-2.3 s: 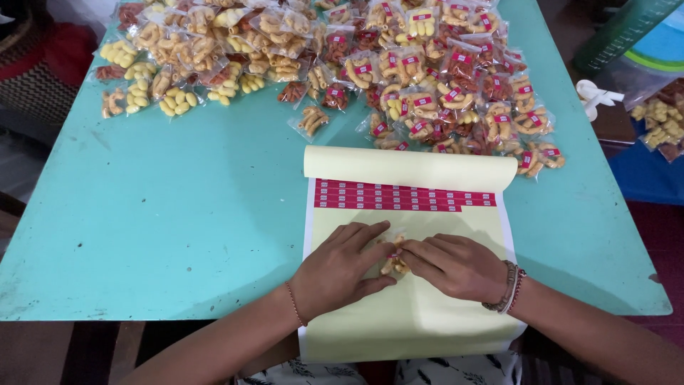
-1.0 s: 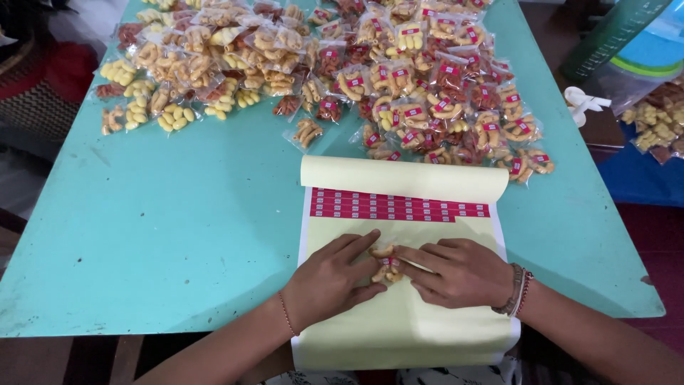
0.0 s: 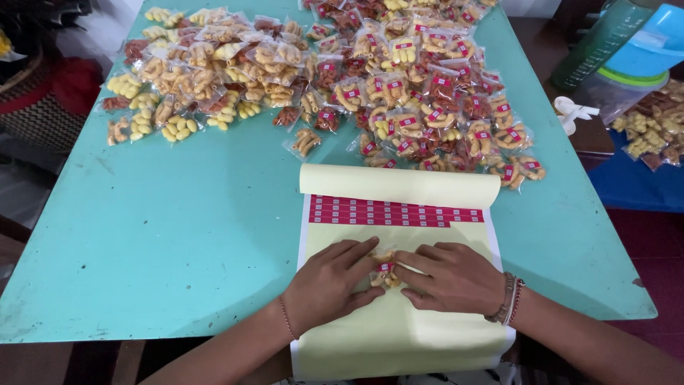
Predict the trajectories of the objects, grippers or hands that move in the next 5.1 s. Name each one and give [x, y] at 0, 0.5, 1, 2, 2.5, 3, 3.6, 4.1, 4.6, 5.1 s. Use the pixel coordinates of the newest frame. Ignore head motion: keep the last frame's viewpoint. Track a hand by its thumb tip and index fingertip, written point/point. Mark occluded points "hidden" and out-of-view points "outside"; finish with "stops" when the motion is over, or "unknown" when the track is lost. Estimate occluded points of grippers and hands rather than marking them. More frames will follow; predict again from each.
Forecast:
clear packet of orange curled snacks: [385, 271] [386, 272] [390, 263] [404, 54] [410, 54] stops
clear packet of orange curled snacks: [305, 141] [305, 141] [305, 141] [284, 138] [370, 267] [375, 267] stops
small red label sticker: [385, 267] [386, 268] [388, 260] [409, 51] stops
left hand: [383, 289]/[377, 263] [386, 287]/[370, 275] [359, 271]/[361, 244] [264, 154]/[261, 151] [341, 257]/[343, 264] [359, 284]/[358, 257] [359, 284]/[360, 257] [359, 284]/[361, 256] [359, 283]/[361, 256] [349, 281]/[362, 256]
right hand: [401, 286]/[396, 269] [392, 291]/[385, 267] [397, 284]/[404, 258] [420, 66]/[412, 36] [434, 221]/[435, 218] [464, 232]/[446, 221] [465, 230]/[445, 220] [460, 224]/[449, 218] [471, 229]/[448, 224] [455, 224]/[458, 225]

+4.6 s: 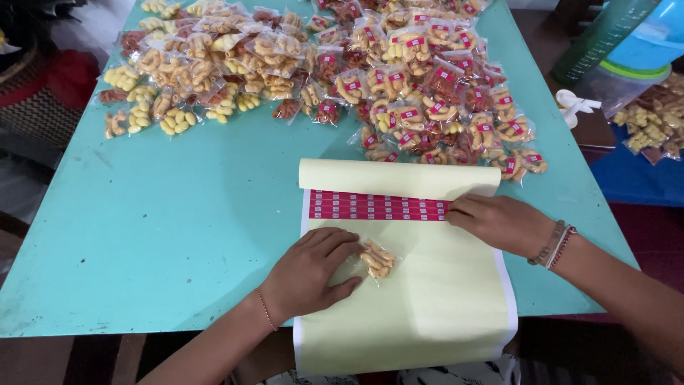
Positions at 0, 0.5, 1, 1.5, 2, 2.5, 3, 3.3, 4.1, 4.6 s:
clear packet of orange curled snacks: [377, 260] [379, 261] [383, 257] [391, 259] stops
small red label sticker: [439, 217] [443, 215] [446, 202] [403, 255] [390, 260] stops
left hand: [360, 276]/[363, 250] [351, 274]/[364, 249] [379, 275]/[370, 239] [386, 277]/[379, 247] [387, 280]/[382, 252] [387, 280]/[381, 253] [385, 280]/[383, 254] stops
right hand: [472, 223]/[449, 217] [456, 217]/[460, 218] [459, 209]/[455, 206] [419, 261]/[414, 257] [408, 268]/[399, 258] [406, 268]/[397, 257] [410, 263]/[395, 259] [409, 263]/[396, 260] [411, 260]/[395, 255] [416, 266]/[393, 259]

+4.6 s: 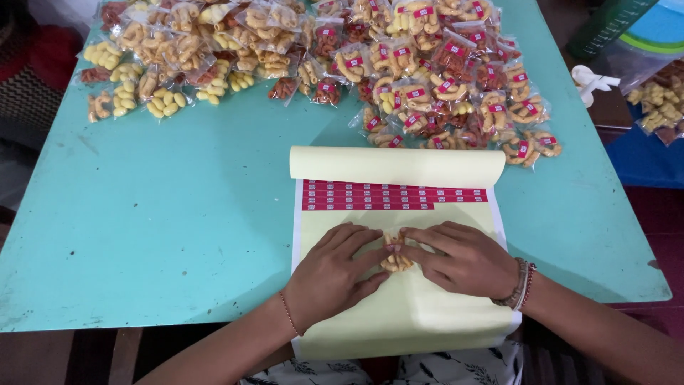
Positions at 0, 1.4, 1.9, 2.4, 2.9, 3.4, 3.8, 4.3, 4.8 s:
clear packet of orange curled snacks: [395, 251] [400, 254] [402, 254] [452, 130] [464, 2] stops
clear packet of yellow puffs: [167, 103] [167, 103] [167, 103] [167, 103] [161, 105] [159, 126] [342, 185] [393, 246] [391, 244]
small red label sticker: [394, 248] [400, 250] [399, 249] [454, 124] hidden hidden hidden hidden hidden
left hand: [388, 269]/[391, 248] [387, 276]/[390, 249] [378, 311]/[391, 249] [197, 128]/[190, 107] [169, 124]/[155, 112] [162, 128]/[155, 132] [323, 201]/[328, 182] [378, 273]/[382, 247] [372, 267]/[379, 245]
right hand: [421, 256]/[398, 248] [423, 278]/[409, 255] [407, 277]/[416, 258] [451, 158]/[452, 115] [456, 14]/outside [451, 73]/[454, 23] [440, 211]/[435, 206] [447, 203]/[424, 196] [446, 203]/[428, 200]

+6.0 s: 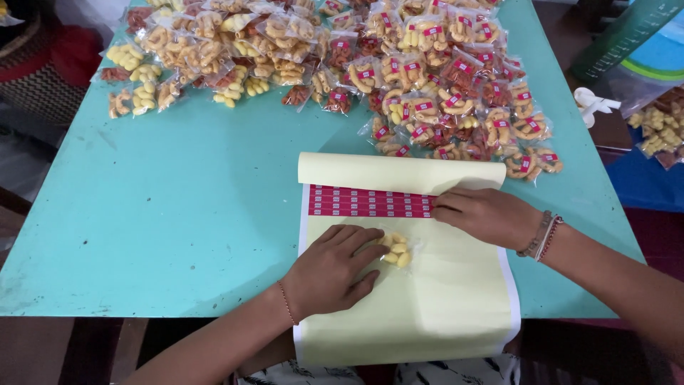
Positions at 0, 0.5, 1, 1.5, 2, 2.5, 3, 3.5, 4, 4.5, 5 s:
clear packet of yellow puffs: [397, 250] [398, 250] [395, 249] [394, 251] [397, 248] [401, 247] [399, 256] [401, 253] [402, 249] [402, 241] [400, 236]
small red label sticker: [426, 215] [427, 214] [434, 200] [425, 221] [402, 245] [408, 234] [409, 239] [406, 247] [407, 246] [405, 244] [402, 238]
left hand: [375, 273]/[384, 252] [376, 274]/[386, 250] [380, 279]/[398, 254] [384, 288]/[389, 256] [385, 285]/[390, 259] [385, 292]/[398, 265] [383, 279]/[384, 242] [383, 284]/[388, 249] [385, 299]/[399, 269] [388, 295]/[401, 261] [391, 290]/[394, 255]
right hand: [452, 215]/[432, 211] [447, 210]/[443, 215] [450, 207]/[448, 209] [441, 226]/[446, 233] [415, 247]/[417, 247] [421, 243]/[421, 240] [420, 248]/[420, 246] [416, 257]/[419, 256] [419, 257]/[421, 255] [421, 250]/[416, 246] [418, 244]/[413, 239]

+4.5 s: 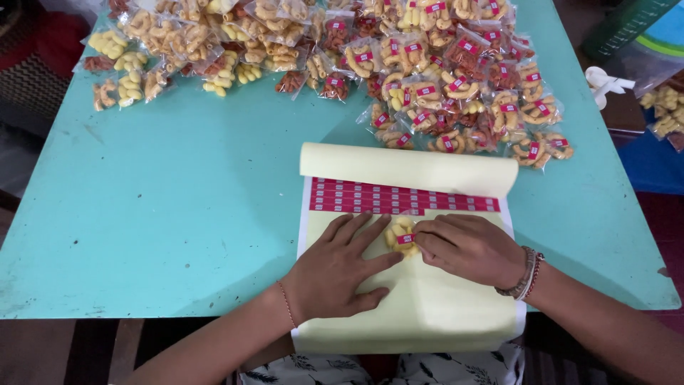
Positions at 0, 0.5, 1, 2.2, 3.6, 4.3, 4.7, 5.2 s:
left hand: [388, 291]/[402, 256] [391, 286]/[395, 250] [392, 285]/[397, 252] [391, 284]/[399, 253] [392, 283]/[402, 235] stops
right hand: [422, 244]/[417, 239] [419, 237]/[414, 233] [420, 237]/[416, 234] [418, 241]/[413, 233] [417, 239]/[411, 231] [426, 246]/[413, 235] [423, 256]/[403, 237] [420, 252]/[408, 234]

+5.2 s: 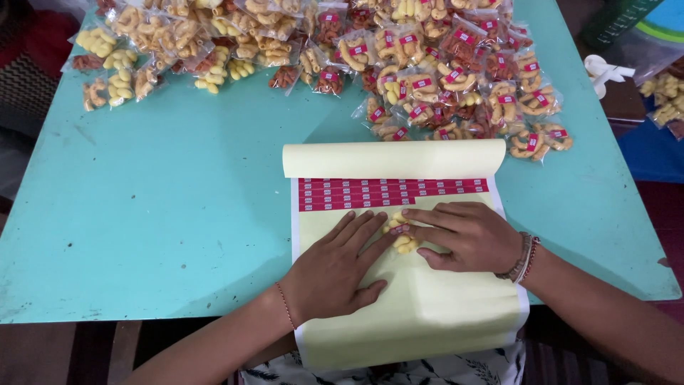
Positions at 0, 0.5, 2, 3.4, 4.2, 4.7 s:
clear packet of yellow puffs: [402, 232] [403, 233] [417, 243] [457, 228] stops
yellow backing sheet with red stickers: [401, 240] [401, 240] [401, 243] [386, 245] stops
small red label sticker: [399, 230] [401, 230] [417, 239] hidden hidden hidden
left hand: [388, 281]/[398, 232] [388, 280]/[398, 233] [353, 240]/[358, 213] [394, 212]/[390, 209] [397, 212]/[391, 212] [391, 211]/[387, 210]
right hand: [418, 248]/[406, 230] [417, 243]/[409, 222] [423, 266]/[414, 230] [452, 249]/[447, 217] [461, 241]/[448, 217] [463, 240]/[447, 217]

